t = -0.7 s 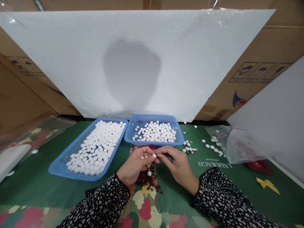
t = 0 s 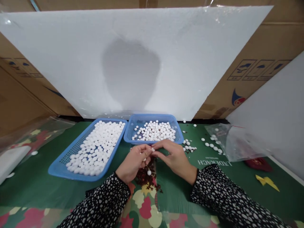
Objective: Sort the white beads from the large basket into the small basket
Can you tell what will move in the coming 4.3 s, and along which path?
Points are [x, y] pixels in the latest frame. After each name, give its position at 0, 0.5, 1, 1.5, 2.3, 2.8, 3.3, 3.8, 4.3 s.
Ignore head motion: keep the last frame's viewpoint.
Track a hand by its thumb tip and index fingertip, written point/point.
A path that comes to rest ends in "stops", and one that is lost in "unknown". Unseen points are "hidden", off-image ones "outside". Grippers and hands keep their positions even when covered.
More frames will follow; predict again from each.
handful of white beads: [144, 159] [144, 152] [146, 157] [148, 157] [148, 162] [145, 154] stops
left hand: [155, 147]/[153, 155] [152, 152]/[152, 153] [152, 147]/[153, 150] [153, 146]/[152, 154] [157, 151]/[151, 157] [155, 152]/[155, 151] [156, 151]/[154, 152] [156, 152]/[154, 152] [157, 154]/[156, 155]
right hand: [153, 151]/[153, 150] [157, 162]/[154, 165] [158, 155]/[158, 158] [155, 156]/[156, 158] [155, 156]/[150, 154] [161, 158]/[157, 160] [161, 160]/[159, 164] [161, 157]/[160, 160] [161, 157]/[159, 159]

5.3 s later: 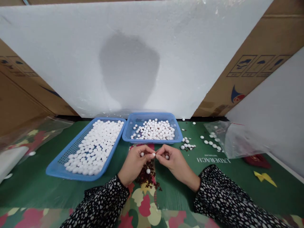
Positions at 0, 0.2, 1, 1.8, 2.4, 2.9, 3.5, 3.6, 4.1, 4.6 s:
left hand: [155, 154]/[155, 155] [154, 150]/[149, 150] [151, 149]/[149, 151] [155, 151]/[152, 153] [156, 150]/[154, 154] [155, 151]/[152, 154] [150, 150]/[149, 152] [151, 150]/[150, 152] [154, 152]/[153, 149] [156, 152]/[154, 151]
right hand: [158, 155]/[158, 157] [156, 157]/[153, 152] [159, 160]/[156, 164] [156, 153]/[157, 157] [156, 153]/[152, 152] [155, 155]/[153, 156] [152, 165]/[151, 166] [155, 160]/[154, 162] [158, 154]/[155, 154] [155, 155]/[156, 156]

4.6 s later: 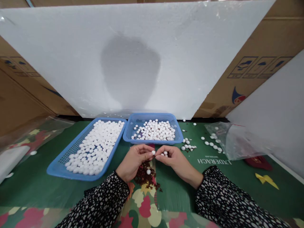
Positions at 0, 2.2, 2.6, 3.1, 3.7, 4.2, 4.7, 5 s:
handful of white beads: hidden hidden [102, 143] [133, 150] [145, 157] [147, 160] stops
left hand: [157, 153]/[154, 152] [113, 149]/[114, 147] [107, 139]/[107, 141] [135, 139]/[139, 144] [152, 147]/[157, 146] [155, 148]/[155, 151] [157, 149]/[155, 154] [157, 149]/[154, 156]
right hand: [156, 156]/[157, 157] [157, 159]/[154, 162] [156, 164]/[153, 164] [157, 163]/[156, 165] [160, 153]/[162, 150] [158, 154]/[159, 153] [157, 153]/[158, 155] [157, 153]/[158, 157]

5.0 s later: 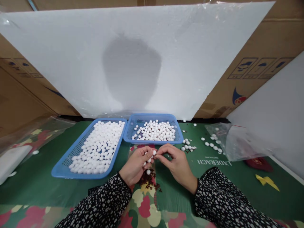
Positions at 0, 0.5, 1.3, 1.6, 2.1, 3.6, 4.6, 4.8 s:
handful of white beads: [147, 161] [147, 158] [145, 160] [145, 159] [147, 160] [144, 153] [145, 157] [141, 156]
white bead: hidden hidden hidden hidden hidden [154, 154] [157, 142] hidden
left hand: [156, 149]/[154, 157] [152, 145]/[154, 154] [152, 149]/[152, 149] [151, 145]/[152, 155] [153, 148]/[153, 155] [155, 150]/[154, 153] [151, 143]/[151, 151] [146, 141]/[148, 151]
right hand: [157, 154]/[158, 157] [159, 153]/[157, 153] [158, 156]/[159, 158] [158, 153]/[160, 155] [159, 152]/[158, 152] [158, 154]/[159, 158] [160, 140]/[154, 139] [163, 129]/[157, 129]

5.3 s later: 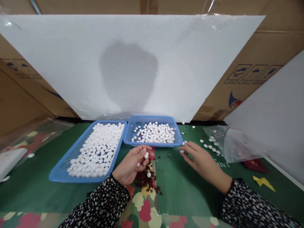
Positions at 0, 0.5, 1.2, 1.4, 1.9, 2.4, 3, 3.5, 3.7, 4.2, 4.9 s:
white bead: hidden hidden hidden hidden [148, 151] [148, 151] [153, 155] [154, 157] [155, 157] [157, 155] hidden
left hand: [149, 147]/[151, 152] [147, 151]/[149, 152] [150, 148]/[151, 154] [146, 145]/[148, 150] [149, 147]/[151, 151] [150, 147]/[152, 149] [155, 153]/[155, 155] [157, 155]/[156, 157] [158, 155]/[157, 158] [150, 146]/[149, 154] [153, 150]/[154, 152]
right hand: [182, 153]/[178, 153] [175, 159]/[172, 158] [156, 153]/[154, 157] [159, 158]/[159, 158] [164, 155]/[159, 157] [163, 157]/[161, 157] [158, 157]/[158, 159] [157, 157]/[159, 161] [157, 157]/[159, 160] [158, 155]/[157, 154] [156, 159]/[155, 161]

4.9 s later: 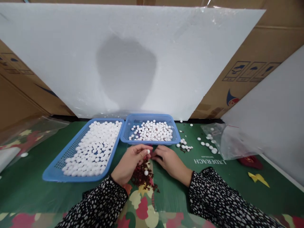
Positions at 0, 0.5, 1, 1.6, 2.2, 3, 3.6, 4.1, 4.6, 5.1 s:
white bead: hidden hidden hidden [143, 150] [146, 149] [150, 152] [150, 153] [150, 152] hidden hidden
left hand: [151, 149]/[152, 150] [154, 152]/[153, 154] [155, 155]/[150, 159] [145, 144]/[144, 150] [150, 150]/[151, 147] [152, 151]/[152, 151] [152, 152]/[151, 153] [152, 152]/[151, 154] [146, 153]/[146, 148] [146, 145]/[147, 143]
right hand: [154, 157]/[153, 159] [155, 154]/[155, 157] [153, 156]/[150, 156] [152, 154]/[150, 157] [150, 161]/[147, 161] [155, 154]/[155, 157] [155, 155]/[154, 158] [152, 155]/[151, 153] [159, 130]/[153, 128] [158, 137]/[154, 135]

